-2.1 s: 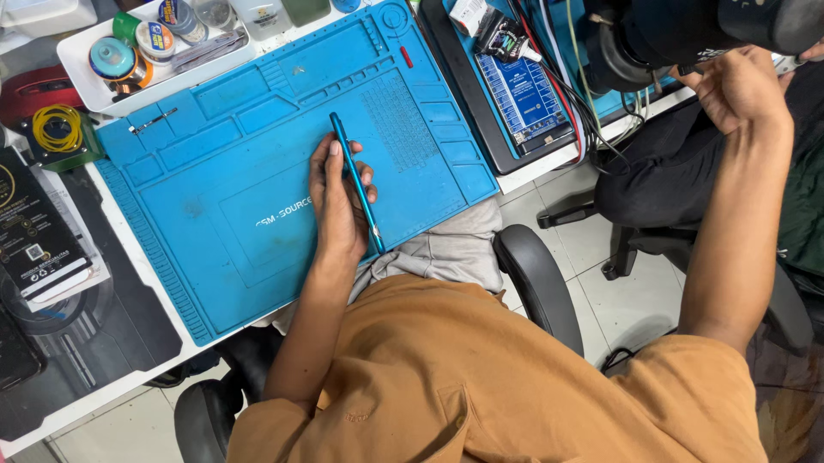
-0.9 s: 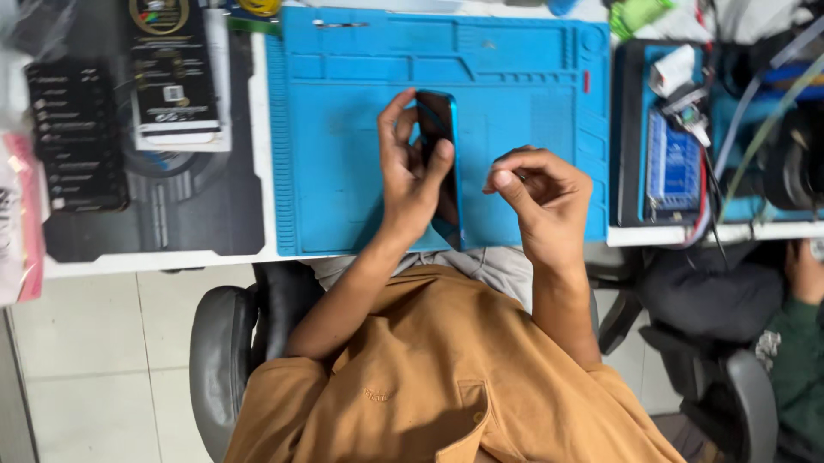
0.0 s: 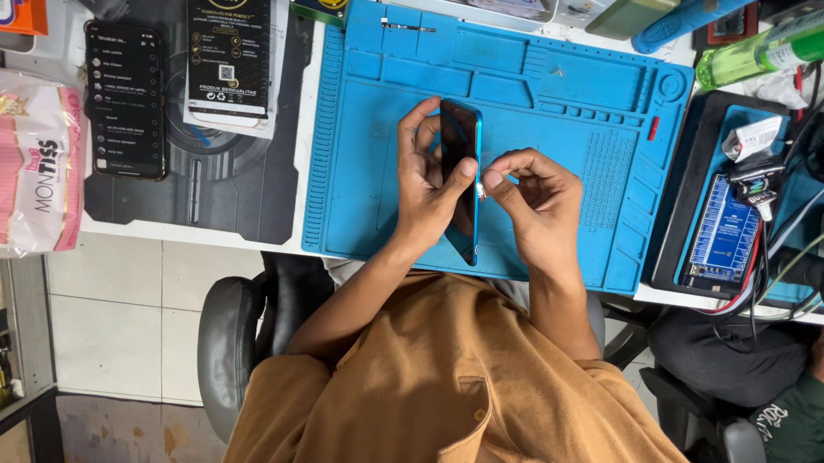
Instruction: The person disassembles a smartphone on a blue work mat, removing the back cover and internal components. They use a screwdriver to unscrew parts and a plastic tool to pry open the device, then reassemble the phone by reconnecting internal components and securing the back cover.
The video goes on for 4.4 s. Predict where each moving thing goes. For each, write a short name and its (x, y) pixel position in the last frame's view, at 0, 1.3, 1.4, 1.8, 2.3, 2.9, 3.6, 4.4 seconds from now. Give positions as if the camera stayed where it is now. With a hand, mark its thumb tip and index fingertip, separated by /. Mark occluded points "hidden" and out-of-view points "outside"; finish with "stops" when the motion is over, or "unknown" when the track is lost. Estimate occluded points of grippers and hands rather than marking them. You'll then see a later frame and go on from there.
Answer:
teal smartphone: (461, 180) (462, 176) (463, 176) (463, 182) (466, 185) (475, 201) (471, 201) (472, 209)
thin rounded pry pick: (482, 190) (484, 167) (485, 168) (474, 188) hidden hidden hidden hidden
left hand: (476, 162)/(435, 100) (490, 172)/(437, 100) (491, 171)/(437, 100) (480, 158)/(442, 105) (458, 137)/(450, 108) (468, 150)/(474, 121) (463, 139)/(504, 142) (482, 181)/(505, 131)
right hand: (487, 177)/(489, 173) (484, 184)/(487, 170) (484, 184)/(486, 172) (475, 198)/(478, 177) (468, 258)/(496, 164) (482, 235)/(487, 140) (481, 257)/(462, 183) (503, 212)/(509, 125)

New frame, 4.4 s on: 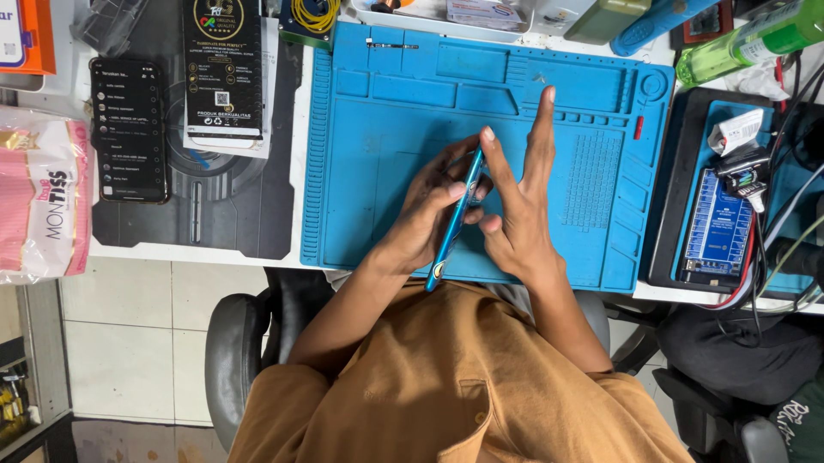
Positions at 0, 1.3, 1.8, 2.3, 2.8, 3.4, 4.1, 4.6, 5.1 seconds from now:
teal smartphone: (456, 213) (471, 179) (498, 170) (507, 172) (509, 175) (481, 169) (481, 179) stops
left hand: (464, 186)/(485, 138) (482, 180)/(432, 102) (472, 178)/(455, 120) (491, 196)/(476, 137) (503, 201)/(490, 140) (464, 179)/(472, 157) (475, 186)/(488, 168) (472, 186)/(492, 170) (472, 189)/(493, 173)
right hand: (484, 215)/(485, 131) (498, 189)/(497, 156) (531, 174)/(509, 160) (536, 168)/(523, 151) (535, 169)/(524, 180) (657, 64)/(671, 54) (546, 166)/(544, 160) (535, 173)/(533, 166) (529, 187)/(529, 172)

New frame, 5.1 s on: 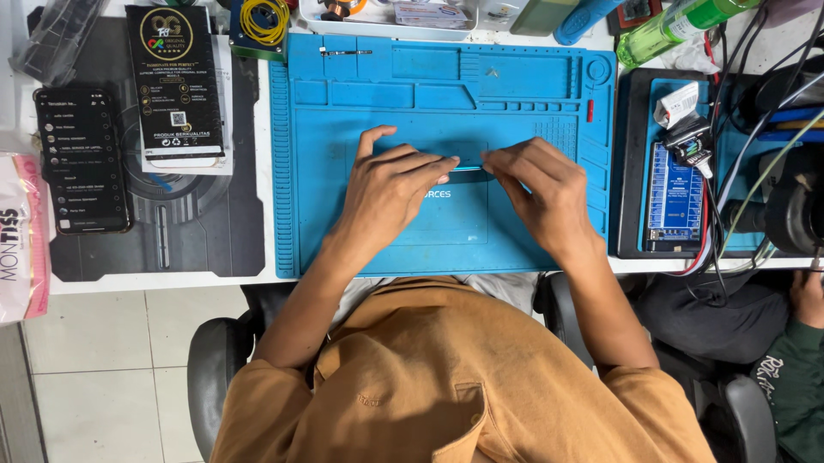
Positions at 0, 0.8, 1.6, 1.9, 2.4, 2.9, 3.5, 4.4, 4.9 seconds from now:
teal smartphone: (444, 172) (450, 173) (451, 175) (449, 174) (451, 171) (446, 170) (414, 165) (410, 153) (411, 154)
left hand: (438, 180)/(455, 162) (440, 182)/(457, 166) (444, 183)/(459, 165) (446, 183)/(455, 165) (445, 179)/(448, 161) (437, 182)/(432, 164) (376, 163)/(396, 112) (418, 150)/(431, 130) (418, 151)/(431, 133)
right hand: (491, 171)/(488, 156) (566, 111)/(566, 105) (598, 50)/(597, 41) (594, 57)/(592, 44) (592, 63)/(605, 36) (505, 164)/(502, 152) (483, 177)/(478, 175) (470, 189)/(464, 196) (482, 187)/(475, 194)

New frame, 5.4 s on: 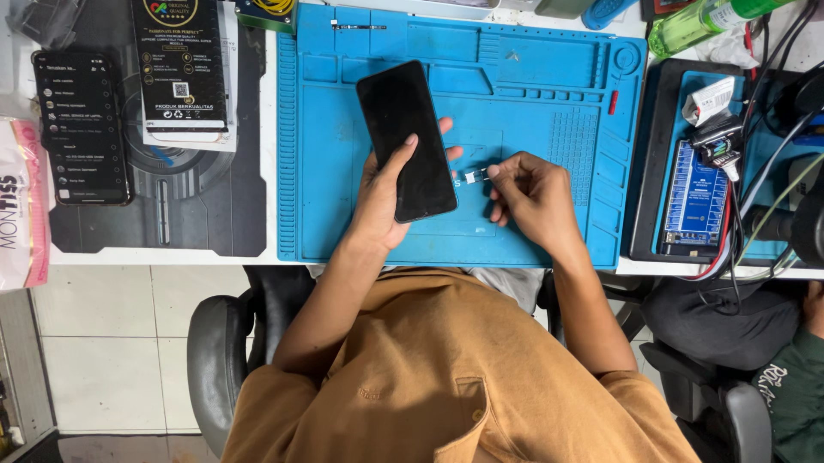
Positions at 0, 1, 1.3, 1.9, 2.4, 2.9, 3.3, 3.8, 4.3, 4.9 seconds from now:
teal smartphone: (407, 141) (418, 140) (425, 163) (449, 208) (452, 216) (454, 215) (458, 215) (462, 212) (461, 182) (458, 183)
SIM card tray: (476, 175) (476, 174) (476, 174) (476, 174) (476, 174) (476, 174) (477, 169) (471, 150) (468, 143) (468, 143)
left hand: (410, 139)/(424, 117) (462, 170)/(383, 111) (427, 168)/(372, 134) (428, 216)/(438, 199) (441, 226)/(444, 208) (442, 223)/(445, 208) (441, 225)/(446, 209) (448, 220)/(451, 203) (448, 192)/(449, 173) (445, 191)/(446, 174)
right hand: (492, 169)/(492, 181) (477, 216)/(481, 202) (500, 194)/(498, 180) unknown

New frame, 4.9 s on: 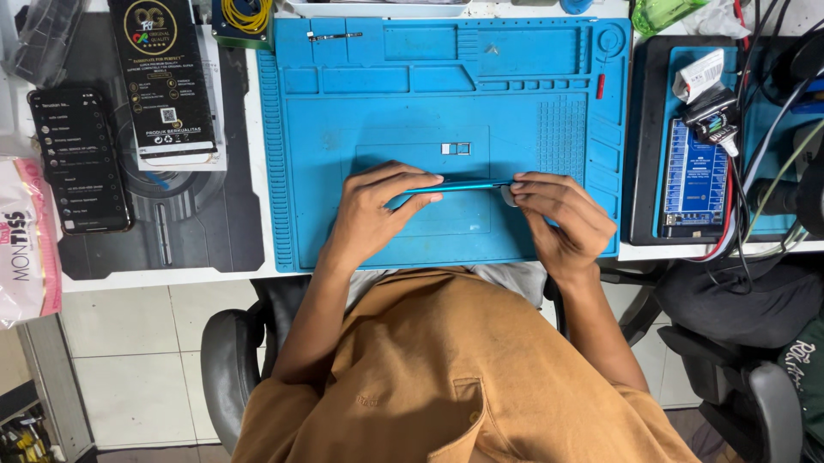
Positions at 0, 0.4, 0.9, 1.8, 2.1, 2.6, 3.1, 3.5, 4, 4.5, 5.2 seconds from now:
thin rounded pry pick: (509, 195) (508, 198) (506, 194) (494, 195) (486, 196) (492, 196) (485, 197) (469, 195) (462, 197) (468, 195) (446, 199)
right hand: (516, 193)/(521, 196) (513, 198)/(518, 199) (515, 195)/(519, 190) (491, 194)/(506, 200) (485, 202)/(502, 203) (492, 197)/(509, 202) (486, 193)/(503, 206) (469, 195)/(486, 200) (460, 205)/(473, 202) (467, 199)/(480, 199) (447, 202)/(451, 199)

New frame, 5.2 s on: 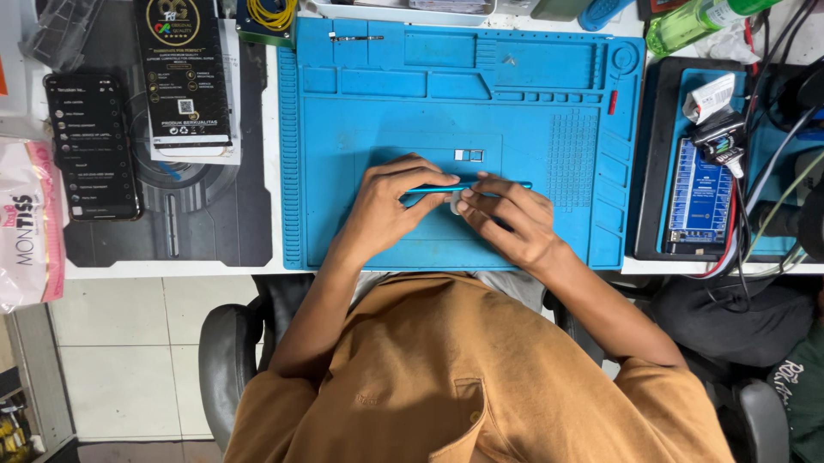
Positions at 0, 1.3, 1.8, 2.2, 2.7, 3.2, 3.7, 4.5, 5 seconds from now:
teal smartphone: (463, 188) (465, 190) (473, 184) (492, 178) (508, 173) (520, 169) (529, 182) (537, 185) (543, 176)
thin rounded pry pick: (457, 202) (488, 196) hidden hidden hidden hidden hidden hidden hidden
left hand: (446, 198)/(453, 179) (478, 199)/(473, 177) (486, 192)/(478, 173) (512, 190)/(494, 172) (526, 184)/(503, 170) (524, 177)/(511, 166) (538, 195)/(523, 176) (545, 202)/(531, 174) (539, 182)/(537, 167)
right hand: (458, 206)/(463, 203) (490, 194)/(502, 190) (489, 191)/(503, 191) (510, 183)/(522, 187) (529, 180)/(539, 186) (537, 174)/(542, 183) (549, 188)/(553, 184) (563, 194)/(576, 189) (549, 188)/(555, 192)

